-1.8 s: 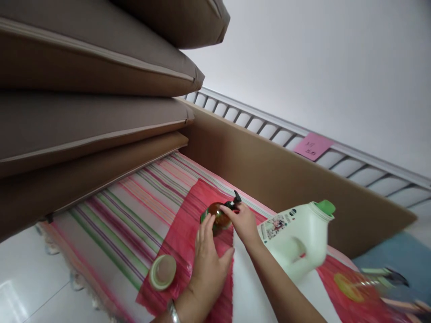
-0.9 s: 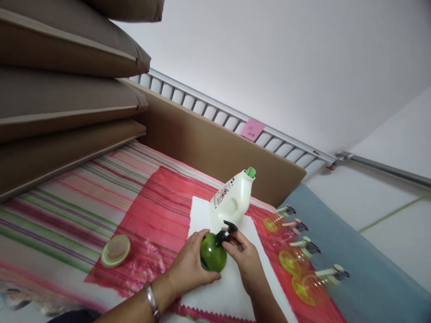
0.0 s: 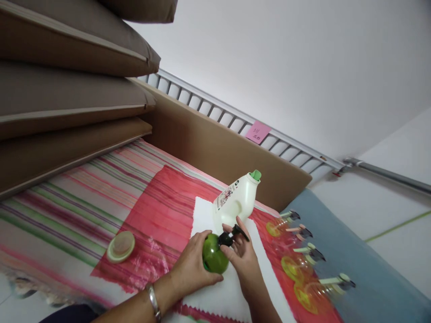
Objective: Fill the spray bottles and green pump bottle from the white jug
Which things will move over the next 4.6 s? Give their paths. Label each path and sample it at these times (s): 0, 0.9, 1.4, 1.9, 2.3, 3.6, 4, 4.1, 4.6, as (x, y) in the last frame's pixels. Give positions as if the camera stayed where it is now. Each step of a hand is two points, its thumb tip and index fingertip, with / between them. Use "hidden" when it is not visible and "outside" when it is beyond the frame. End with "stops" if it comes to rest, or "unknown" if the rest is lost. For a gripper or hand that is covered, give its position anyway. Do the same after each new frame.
green pump bottle: (215, 254) (214, 254) (192, 220) (199, 223) (222, 271) (211, 257) stops
black pump head with tube: (232, 236) (235, 231) (243, 233) (218, 225) (200, 220) stops
white jug with green spout: (236, 203) (236, 203) (236, 203) (236, 203) (236, 203) hidden (301, 308) (302, 309) (309, 303)
left hand: (220, 279)/(212, 232) (217, 281)/(211, 234) (200, 234)/(189, 206) (205, 237)/(192, 207) (224, 302)/(218, 245) (212, 283)/(212, 237) (212, 284)/(212, 237) stops
right hand: (226, 240)/(237, 218) (235, 234)/(254, 216) (241, 232)/(250, 221) (206, 215)/(207, 211) (246, 216)/(251, 216) unknown

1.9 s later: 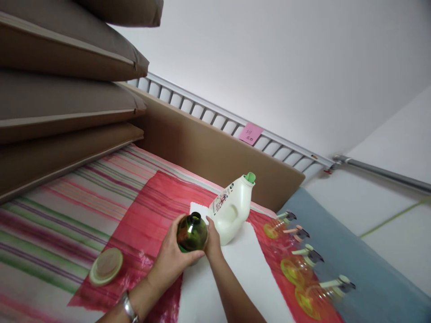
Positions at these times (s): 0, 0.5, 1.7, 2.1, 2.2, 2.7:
green pump bottle: (192, 233) (218, 286) (206, 270) (207, 272) stops
black pump head with tube: (213, 234) (194, 229) stops
white jug with green spout: (230, 208) (230, 208) hidden outside outside outside
left hand: (199, 249)/(185, 216) outside/(213, 257) (208, 301)/(207, 248) (208, 302)/(207, 248) stops
right hand: (201, 224)/(201, 219) (242, 222)/(247, 221) unknown

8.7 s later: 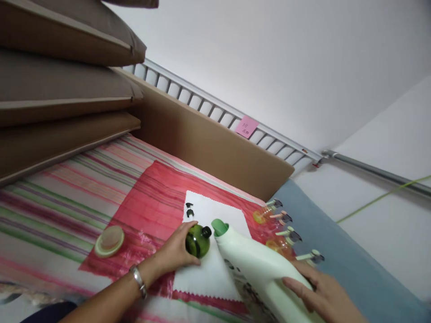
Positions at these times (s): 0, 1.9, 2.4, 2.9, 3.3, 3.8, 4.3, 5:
green pump bottle: (197, 241) (191, 254) (191, 258) (192, 262) (198, 262) (196, 263) (192, 263) (198, 265)
black pump head with tube: hidden (196, 210) (194, 206) (269, 219) (286, 249) (224, 251) (218, 253) (220, 254)
white jug with green spout: (264, 278) (254, 218) stops
left hand: (198, 264)/(197, 223) (197, 268)/(185, 235) unknown
right hand: (282, 275)/(278, 279) (229, 230)/(227, 226) (188, 211)/(191, 209) (256, 222)/(251, 213) (271, 250)/(261, 235) (214, 259)/(211, 243) (208, 259)/(207, 244) (211, 257)/(210, 246)

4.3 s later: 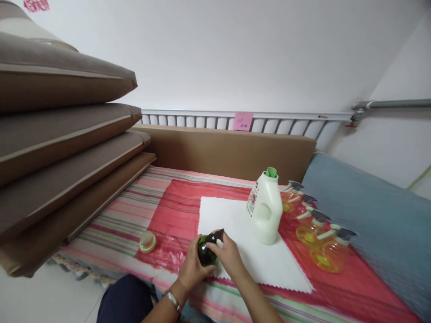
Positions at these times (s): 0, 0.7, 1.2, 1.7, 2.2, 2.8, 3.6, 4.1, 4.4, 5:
right hand: (210, 245)/(211, 234) (213, 243)/(214, 236) (214, 244)/(213, 234) (212, 244)/(214, 235) (214, 243)/(213, 235) (214, 245)/(212, 235) (211, 245)/(213, 235) (211, 246)/(213, 232) (212, 247)/(213, 235) (225, 252)/(226, 239)

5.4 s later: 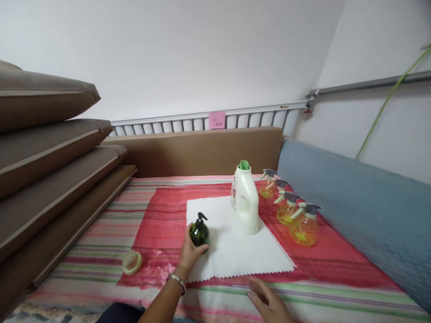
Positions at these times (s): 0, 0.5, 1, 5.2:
green pump bottle: (199, 234) (198, 238) (198, 238) (292, 260)
black pump head with tube: (201, 220) (198, 221) (198, 221) (308, 241)
left hand: (206, 242)/(192, 223) (181, 253)/(178, 241) (153, 292)/(158, 305) unknown
right hand: (250, 291)/(246, 278) (252, 298)/(245, 285) (262, 297)/(256, 292) (289, 238)/(293, 238)

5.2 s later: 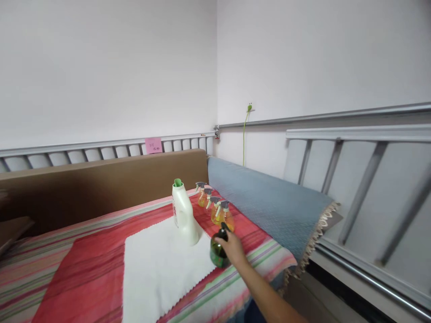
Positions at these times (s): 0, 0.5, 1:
green pump bottle: (219, 252) (237, 238) (238, 239)
black pump head with tube: (224, 231) (238, 220) (240, 223)
right hand: (215, 235)/(218, 234) (234, 223)/(239, 224) (227, 256)/(230, 244)

